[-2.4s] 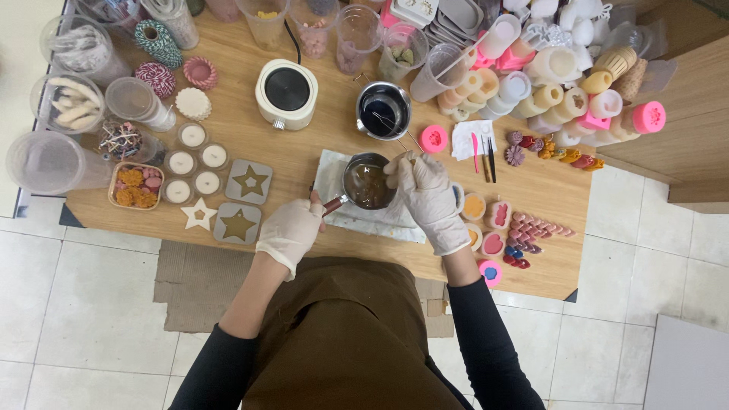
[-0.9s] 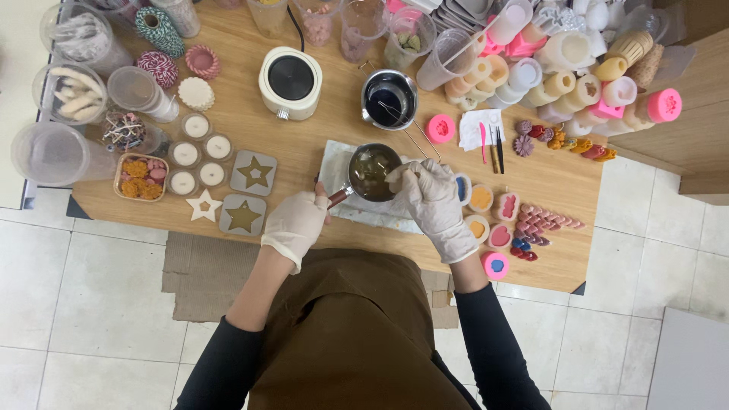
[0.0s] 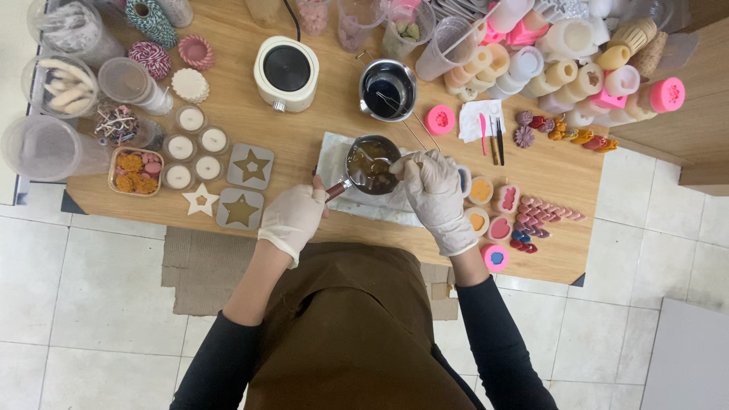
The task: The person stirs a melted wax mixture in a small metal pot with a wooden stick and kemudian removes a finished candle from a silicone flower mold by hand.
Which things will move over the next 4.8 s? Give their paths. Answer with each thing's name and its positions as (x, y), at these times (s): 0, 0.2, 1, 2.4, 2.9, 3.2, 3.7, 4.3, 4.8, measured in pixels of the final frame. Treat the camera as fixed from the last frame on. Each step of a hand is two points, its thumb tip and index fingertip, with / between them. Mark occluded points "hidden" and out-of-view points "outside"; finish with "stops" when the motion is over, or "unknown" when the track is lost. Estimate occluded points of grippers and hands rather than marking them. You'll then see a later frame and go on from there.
wooden stirring stick: (385, 169) (387, 170) (394, 163) (392, 160) (393, 156) (389, 154) (388, 154) (388, 153) (384, 158)
right hand: (405, 165)/(399, 171) (405, 163)/(401, 170) (415, 157)/(409, 163) (408, 149)/(405, 157) (411, 148)/(407, 154) (404, 146)/(401, 151) (404, 148)/(403, 150) (405, 145)/(400, 150) (405, 151)/(397, 152)

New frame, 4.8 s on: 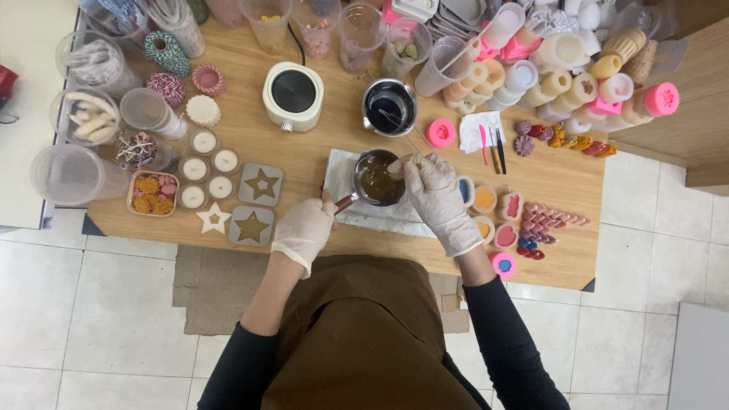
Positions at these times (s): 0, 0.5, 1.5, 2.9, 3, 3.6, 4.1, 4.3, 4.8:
wooden stirring stick: (386, 173) (411, 172) (396, 175) stops
right hand: (406, 166)/(399, 167) (425, 164)/(418, 167) (412, 171)/(409, 175) (415, 164)/(412, 174) stops

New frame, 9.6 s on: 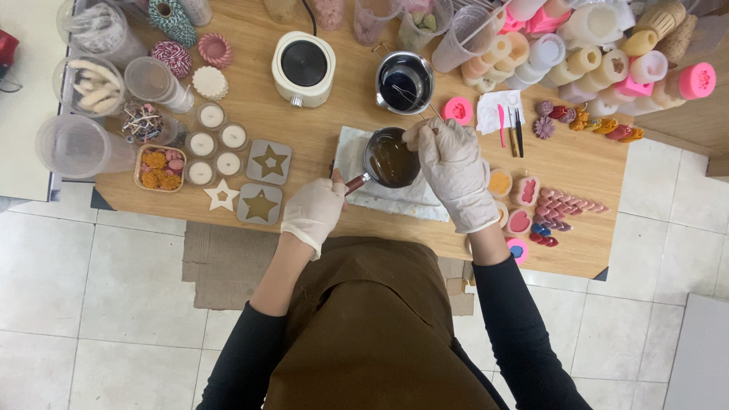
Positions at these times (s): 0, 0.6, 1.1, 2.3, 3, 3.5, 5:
wooden stirring stick: (402, 143) (404, 152) (404, 152) (407, 156) (427, 142) (419, 139) (422, 153)
right hand: (423, 130)/(415, 139) (421, 134)/(416, 148) (423, 134)/(414, 145) (428, 147)/(419, 154) (447, 136)/(440, 144) (438, 141)/(430, 145) (436, 145)/(430, 154)

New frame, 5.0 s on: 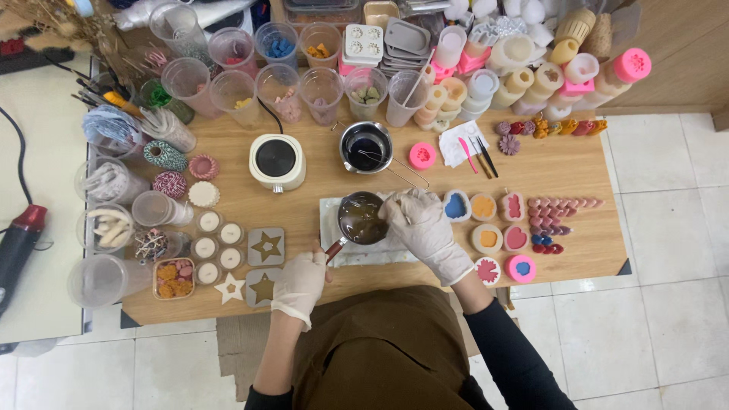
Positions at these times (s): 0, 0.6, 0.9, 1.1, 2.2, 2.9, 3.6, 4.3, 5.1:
wooden stirring stick: (378, 214) (370, 230) (372, 228) (377, 229) (370, 220) (359, 214) (372, 223) (384, 209) (391, 205)
left hand: (317, 243)/(325, 281) (319, 247)/(328, 274) (323, 247)/(328, 266) (321, 246)/(327, 267) (311, 242)/(321, 263) (311, 241)/(321, 265) (309, 242)/(320, 266) (312, 240)/(322, 261) (317, 234)/(327, 254)
right hand: (388, 205)/(387, 213) (385, 220)/(380, 224) (386, 215)/(381, 220) (387, 213)/(382, 219) (378, 204)/(380, 209) (376, 204)/(368, 210) (386, 205)/(378, 212) (402, 196)/(393, 202) (410, 186)/(401, 192)

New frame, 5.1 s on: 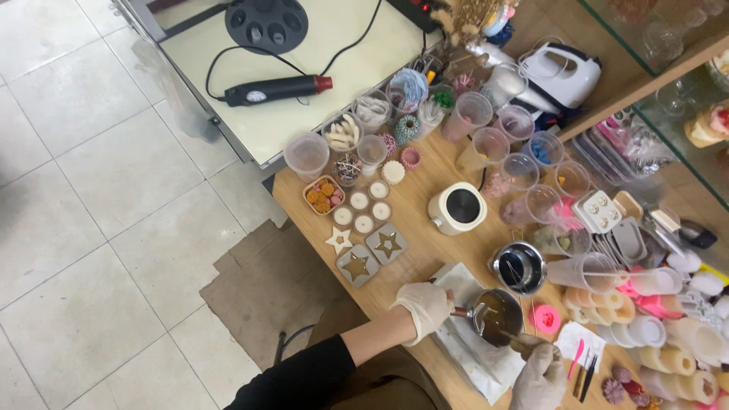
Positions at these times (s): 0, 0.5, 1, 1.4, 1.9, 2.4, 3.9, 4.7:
left hand: (452, 293)/(436, 310) (471, 295)/(443, 309) (601, 406)/(636, 360) outside (543, 395)/(584, 360) (526, 393)/(572, 355) (457, 295)/(436, 322) (456, 292)/(432, 316)
right hand: (551, 347)/(532, 340) (555, 343)/(536, 338) (541, 361)/(535, 353) (522, 359)/(529, 351) (533, 349)/(534, 341) (537, 349)/(531, 344) stops

